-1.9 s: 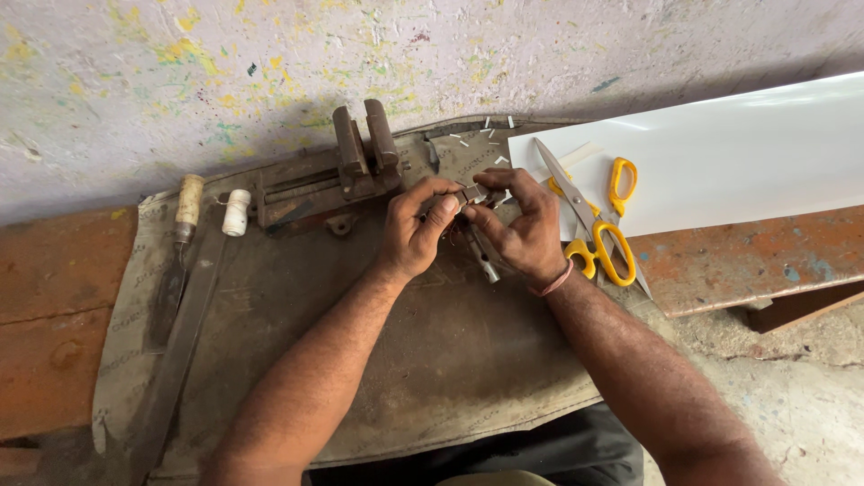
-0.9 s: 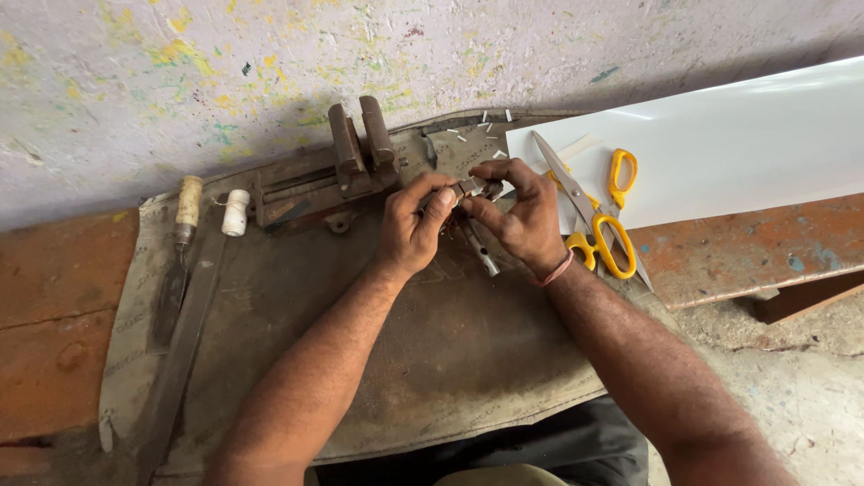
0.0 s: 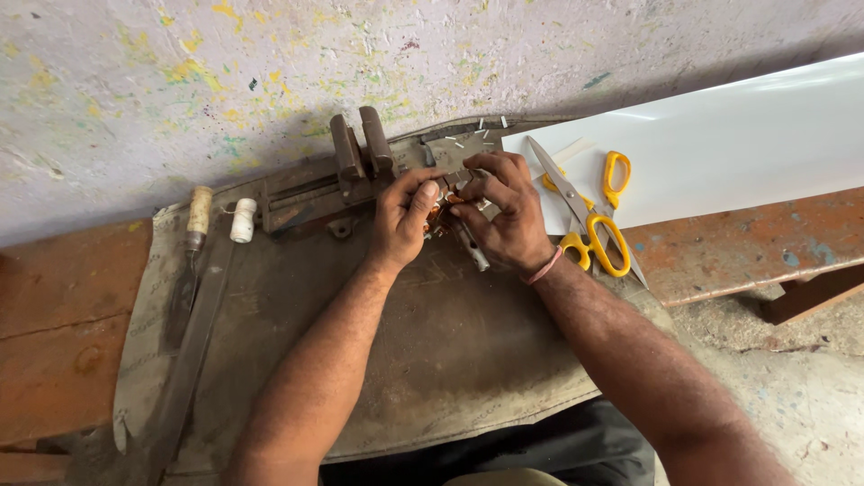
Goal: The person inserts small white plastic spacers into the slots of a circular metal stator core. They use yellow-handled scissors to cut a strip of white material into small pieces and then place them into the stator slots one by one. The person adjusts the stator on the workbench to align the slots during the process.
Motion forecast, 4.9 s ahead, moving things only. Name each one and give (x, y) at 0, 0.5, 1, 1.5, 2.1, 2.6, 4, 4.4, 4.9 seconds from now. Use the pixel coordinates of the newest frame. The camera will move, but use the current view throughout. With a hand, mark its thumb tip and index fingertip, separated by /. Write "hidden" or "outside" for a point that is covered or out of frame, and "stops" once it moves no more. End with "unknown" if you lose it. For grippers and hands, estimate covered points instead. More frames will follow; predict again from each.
left hand: (431, 184)/(442, 178) (434, 187)/(446, 179) (429, 184)/(444, 178) (429, 186)/(445, 179) (430, 185)/(443, 160) (449, 199)/(458, 171) (447, 214)/(442, 202) (448, 216)/(445, 204) (438, 190)/(435, 155)
right hand: (453, 213)/(463, 195) (454, 207)/(462, 197) (449, 212)/(461, 198) (468, 206)/(468, 201) (473, 230)/(490, 203) (499, 177)/(513, 173) (479, 192)/(465, 176) (481, 191)/(466, 177) (479, 185)/(465, 172)

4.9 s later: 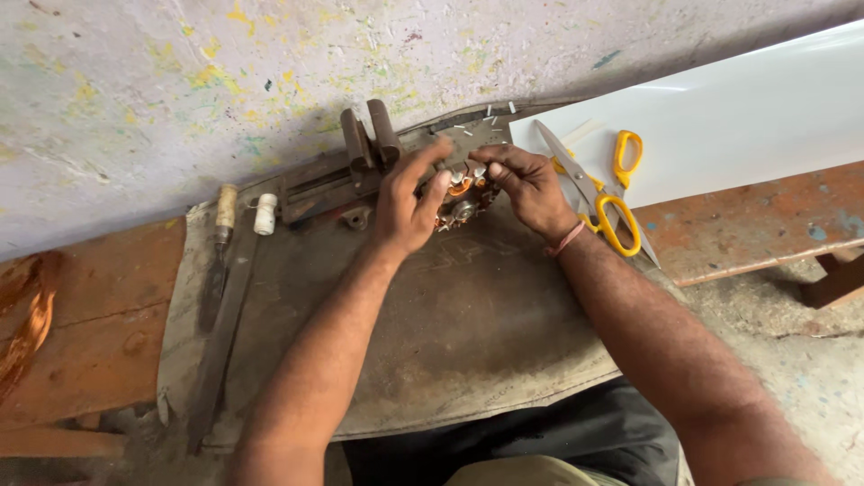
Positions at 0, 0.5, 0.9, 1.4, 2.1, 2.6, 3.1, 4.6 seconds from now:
left hand: (443, 175)/(440, 142) (435, 171)/(448, 148) (436, 171)/(445, 145) (437, 171)/(441, 144) (443, 170)/(456, 156) (441, 175)/(450, 153) (439, 166)/(454, 159) (404, 128)/(403, 113)
right hand: (487, 170)/(473, 158) (472, 196)/(467, 175) (471, 202)/(464, 180) (480, 207)/(464, 180) (456, 213)/(462, 189) (454, 201)/(463, 186) (465, 196)/(465, 183) (491, 159)/(453, 173)

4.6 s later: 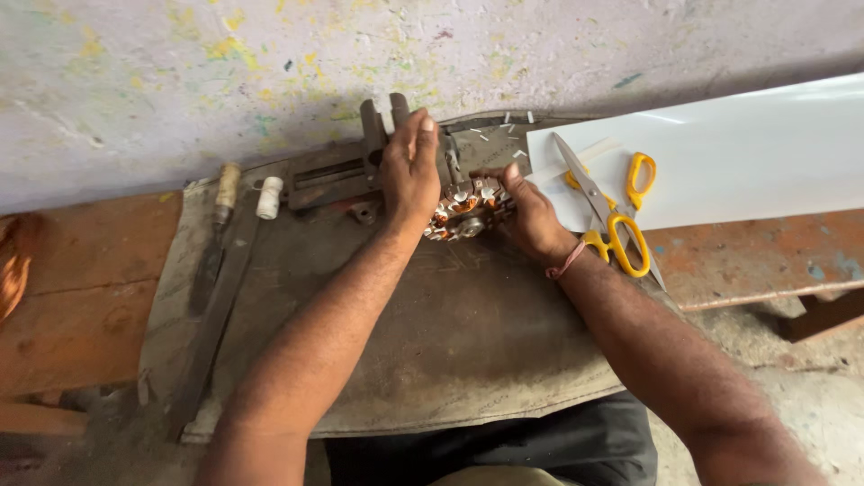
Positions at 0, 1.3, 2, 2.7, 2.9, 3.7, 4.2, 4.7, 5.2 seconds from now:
round metal stator core with copper windings and shaft: (468, 209) (485, 207) (490, 198) (485, 213) (491, 209) (490, 202) (483, 212) stops
left hand: (430, 124)/(427, 109) (502, 218)/(484, 195) (513, 216)/(493, 178) (469, 162)/(453, 139) (499, 164)/(473, 137) (512, 211)/(487, 188) (482, 250)/(450, 198) (359, 401)/(344, 395) outside
right hand: (514, 165)/(472, 175) (512, 172)/(482, 172) (518, 159)/(488, 164) (520, 164)/(495, 160) (527, 159)/(497, 158) (522, 169)/(494, 173) (524, 167)/(493, 177) stops

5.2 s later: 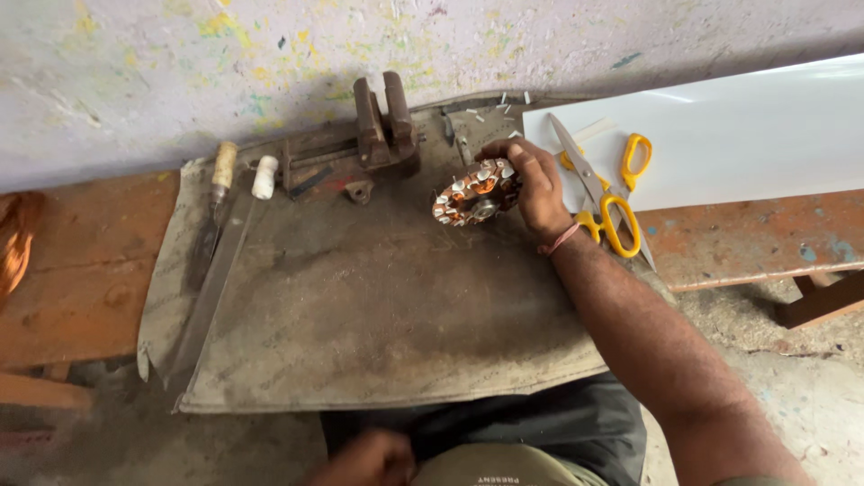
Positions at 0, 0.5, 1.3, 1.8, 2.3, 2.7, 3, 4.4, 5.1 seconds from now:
round metal stator core with copper windings and shaft: (477, 193) (487, 225) (491, 210) (474, 205) (474, 207) (473, 207) (473, 204) (482, 206) (484, 205)
left hand: (409, 470)/(414, 470) (480, 170)/(470, 180) (493, 183)/(472, 156) (487, 251)/(440, 157) (488, 260)/(451, 161) (486, 259)/(446, 162) (485, 258)/(445, 172) (494, 259)/(466, 161) (495, 259)/(464, 161)
right hand: (518, 150)/(488, 156) (527, 197)/(503, 172) (510, 210)/(514, 177) (492, 232)/(479, 210) (485, 243)/(476, 228) (485, 237)/(482, 220) (497, 213)/(493, 192) (495, 235)/(493, 214) (488, 235)/(489, 218)

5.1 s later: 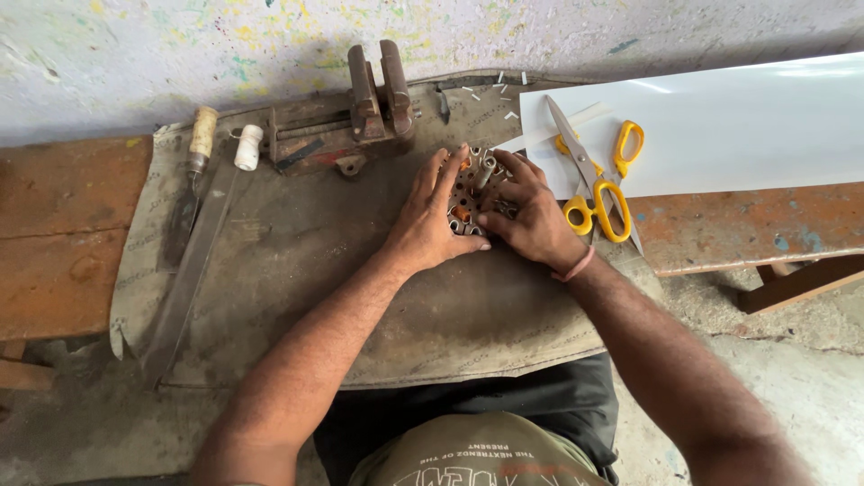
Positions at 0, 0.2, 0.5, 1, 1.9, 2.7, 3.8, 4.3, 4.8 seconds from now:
round metal stator core with copper windings and shaft: (479, 193) (479, 193) (478, 194) (480, 193) (474, 189) (477, 190) (470, 200) (460, 194) (460, 197)
left hand: (487, 249)/(461, 147) (486, 247)/(459, 146) (487, 249)/(461, 146) (486, 248)/(460, 148) (488, 242)/(479, 207) (491, 249)/(478, 222) (483, 160)/(473, 141) (473, 239)/(434, 144) (474, 256)/(450, 156)
right hand: (483, 224)/(484, 206) (494, 221)/(494, 196) (488, 230)/(477, 213) (488, 230)/(479, 213) (490, 225)/(498, 192) (494, 218)/(492, 198) (510, 203)/(510, 186) (490, 218)/(485, 198) (477, 229)/(470, 206)

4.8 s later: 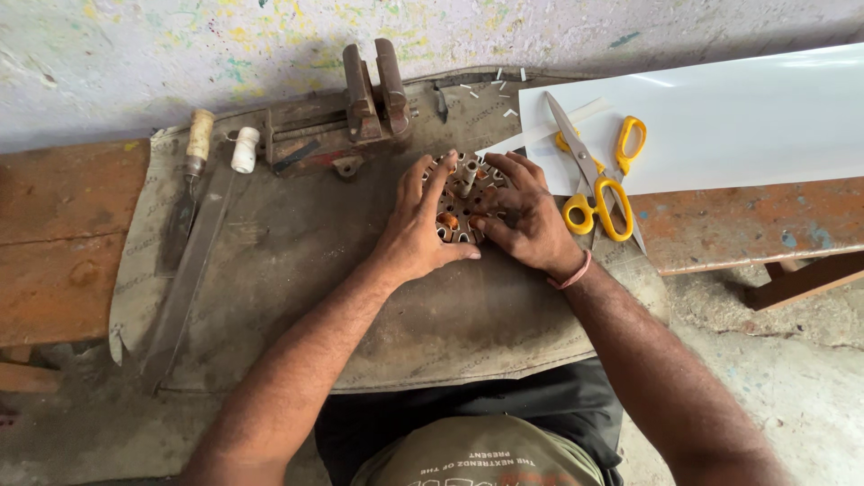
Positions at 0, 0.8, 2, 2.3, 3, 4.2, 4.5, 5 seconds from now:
left hand: (477, 257)/(451, 157) (480, 261)/(453, 158) (476, 250)/(468, 216) (474, 255)/(469, 228) (476, 259)/(470, 232) (465, 229)/(451, 216) (466, 212)/(450, 213) (468, 211)/(458, 213)
right hand: (480, 231)/(473, 208) (478, 232)/(482, 215) (481, 223)/(482, 205) (481, 232)/(483, 214) (482, 233)/(482, 221) (460, 256)/(499, 152) (469, 247)/(496, 155) (468, 245)/(498, 158)

